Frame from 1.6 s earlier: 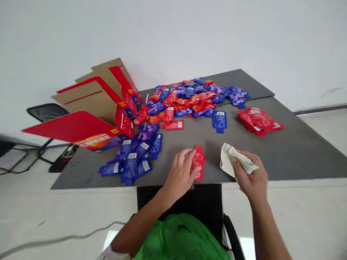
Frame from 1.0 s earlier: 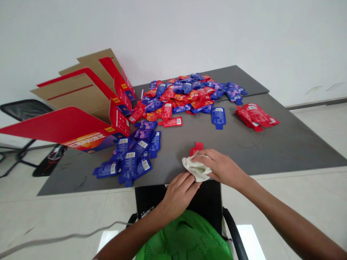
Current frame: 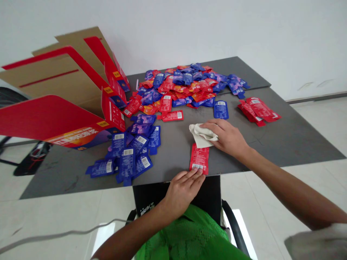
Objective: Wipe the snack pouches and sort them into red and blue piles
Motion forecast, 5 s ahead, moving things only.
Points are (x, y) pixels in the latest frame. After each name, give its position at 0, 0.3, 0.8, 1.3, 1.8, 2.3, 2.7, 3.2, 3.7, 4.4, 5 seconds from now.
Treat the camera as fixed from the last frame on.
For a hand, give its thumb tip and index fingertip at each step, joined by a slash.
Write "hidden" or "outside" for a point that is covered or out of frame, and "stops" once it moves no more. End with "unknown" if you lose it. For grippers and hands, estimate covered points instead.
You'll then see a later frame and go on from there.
white cloth: (202, 135) (198, 160) (198, 170) (202, 143) (199, 130) (241, 151) (241, 149) (241, 149) (211, 154) (197, 160) (197, 159)
red snack pouch: (200, 158) (198, 155) (199, 151) (199, 160) (199, 156) (201, 159) (199, 161) (205, 152) (198, 154) (203, 144) (203, 143)
left hand: (199, 183)/(205, 176) (199, 182)/(204, 178) (200, 183)/(201, 183) (199, 183)/(205, 177) (202, 182)/(205, 177) (206, 146)/(197, 135) (210, 149)/(207, 145) (204, 169)/(208, 166) (202, 184)/(207, 175) (202, 179)/(207, 175) (200, 179)/(208, 174)
right hand: (207, 137)/(199, 127) (202, 162)/(192, 155) (206, 171)/(193, 165) (207, 144)/(198, 132) (204, 134)/(198, 126) (241, 149)/(243, 141) (241, 148)/(243, 141) (240, 149)/(242, 141) (215, 155)/(210, 144) (202, 161)/(193, 155) (202, 162)/(194, 155)

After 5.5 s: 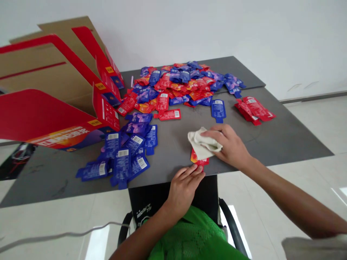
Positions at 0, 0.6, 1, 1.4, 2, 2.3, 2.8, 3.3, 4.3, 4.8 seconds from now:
white cloth: (203, 144) (220, 127) (254, 151) (251, 148) (247, 150) (245, 151) (245, 151) (245, 150) (246, 155) (247, 156)
red snack pouch: (199, 157) (201, 151) (203, 146) (204, 141) (268, 94) (258, 106) (256, 109) (254, 109) (250, 128) (248, 129)
left hand: (200, 179)/(207, 175) (206, 174)/(206, 167) (210, 154)/(196, 141) (200, 148)/(197, 151) (272, 89)/(271, 97) (263, 104)/(256, 102) (258, 106)/(249, 97) (256, 102)/(252, 99) (245, 118)/(251, 118) (247, 139)/(239, 130)
right hand: (206, 146)/(200, 135) (222, 129)/(222, 116) (254, 148)/(256, 141) (252, 148)/(254, 141) (249, 150)/(249, 142) (247, 151)/(248, 143) (247, 151)/(249, 143) (248, 151)/(249, 143) (245, 155)/(249, 148) (246, 156)/(249, 148)

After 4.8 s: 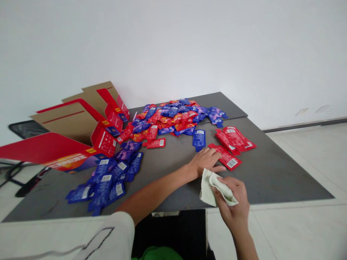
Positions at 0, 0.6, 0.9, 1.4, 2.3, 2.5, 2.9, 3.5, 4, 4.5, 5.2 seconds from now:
white cloth: (215, 188) (216, 188) (216, 186) (217, 186) (216, 182) (197, 166) (168, 167) (167, 169) (165, 185) (165, 171) (166, 183)
blue snack pouch: (199, 139) (199, 139) (201, 136) (191, 141) (165, 175) (168, 175) (169, 178) (169, 180) (167, 170) (165, 180) (166, 170)
left hand: (225, 169)/(220, 159) (190, 141)/(187, 137) (213, 142)/(200, 134) (195, 144)/(194, 152) (169, 200)/(165, 186) (179, 218)/(179, 200) (171, 213)/(178, 203) (172, 211)/(178, 203) (171, 209)/(177, 203) stops
right hand: (215, 189)/(217, 180) (215, 187)/(218, 180) (215, 187)/(218, 179) (215, 186)/(218, 179) (214, 178)/(218, 169) (195, 166)/(198, 156) (172, 169)/(164, 163) (172, 171)/(163, 166) (172, 187)/(161, 180) (170, 172)/(161, 162) (171, 181)/(162, 172)

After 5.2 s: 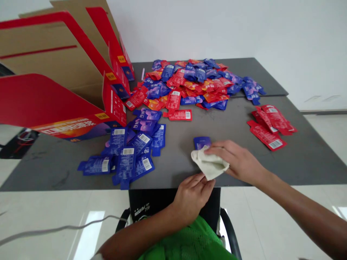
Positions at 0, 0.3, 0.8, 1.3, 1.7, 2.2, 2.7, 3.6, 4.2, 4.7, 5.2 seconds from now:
white cloth: (209, 163) (199, 143) (248, 143) (257, 149) (260, 149) (253, 145) (211, 137) (233, 126) (245, 128) (246, 128) (240, 130)
blue snack pouch: (203, 148) (205, 156) (205, 151) (200, 149) (206, 145) (207, 156) (207, 156) (210, 156) (214, 150) (148, 130) (164, 144)
left hand: (212, 187)/(214, 182) (212, 187)/(214, 181) (212, 157)/(206, 144) (208, 151)/(200, 128) (214, 150)/(220, 148) (215, 190)/(221, 179) (216, 189)/(218, 180) (222, 173)/(216, 171) (225, 162)/(212, 147) (152, 120)/(148, 128) (135, 124)/(123, 115)
right hand: (215, 162)/(206, 152) (202, 145)/(196, 137) (245, 143)/(249, 133) (258, 145)/(256, 139) (263, 145)/(260, 138) (254, 141)/(254, 133) (215, 140)/(210, 131) (233, 128)/(234, 114) (245, 125)/(247, 115) (246, 125)/(247, 116) (238, 128)/(239, 119)

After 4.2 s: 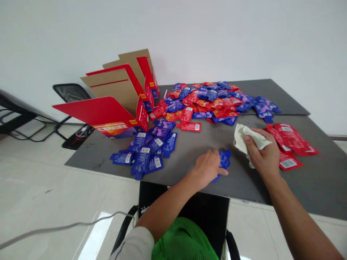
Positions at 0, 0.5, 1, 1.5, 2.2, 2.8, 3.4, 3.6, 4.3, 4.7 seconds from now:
white cloth: (248, 141) (249, 141) (244, 143) (244, 143) (244, 143) (244, 145) (246, 144) (249, 144) (239, 156) (240, 159)
blue snack pouch: (223, 163) (163, 136) (174, 150) stops
blue snack pouch: (142, 160) (142, 160) (142, 160) (141, 160) (149, 153) (155, 149) (156, 147) stops
left hand: (229, 172)/(217, 157) (166, 127)/(162, 133) (154, 130)/(146, 123) (140, 165)/(135, 162) (144, 168)/(145, 166) (151, 168)/(148, 162) (149, 165)/(147, 163) (148, 166)/(145, 164) (198, 135)/(198, 127) (193, 129)/(194, 127)
right hand: (246, 137)/(250, 130) (247, 137)/(250, 130) (240, 140)/(243, 133) unknown

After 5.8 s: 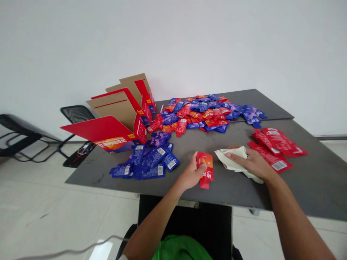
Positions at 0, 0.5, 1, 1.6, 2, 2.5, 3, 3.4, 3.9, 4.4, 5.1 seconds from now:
white cloth: (234, 160) (236, 156) (199, 174) (196, 165) (195, 145) (195, 154) (197, 171) (199, 157) (196, 146) (198, 164) (226, 140)
red snack pouch: (205, 168) (200, 166) (198, 161) (200, 172) (200, 167) (200, 169) (198, 163) (200, 171) (201, 167) (201, 173) (204, 171)
left hand: (208, 164)/(200, 153) (208, 194)/(208, 177) (211, 205)/(208, 188) (211, 204)/(207, 189) (211, 204)/(207, 190) (211, 203)/(207, 190) (211, 204)/(207, 191) (210, 203)/(207, 191) (211, 203)/(207, 190) (210, 202)/(207, 190) (209, 166)/(200, 152)
right hand: (227, 155)/(226, 151) (230, 149)/(231, 146) (203, 172)/(197, 163) (199, 164)/(193, 156) (197, 148)/(194, 141) (198, 156)/(193, 149) (200, 173)/(192, 166) (201, 159)/(194, 150) (198, 148)/(194, 141) (201, 166)/(194, 158) (224, 139)/(227, 132)

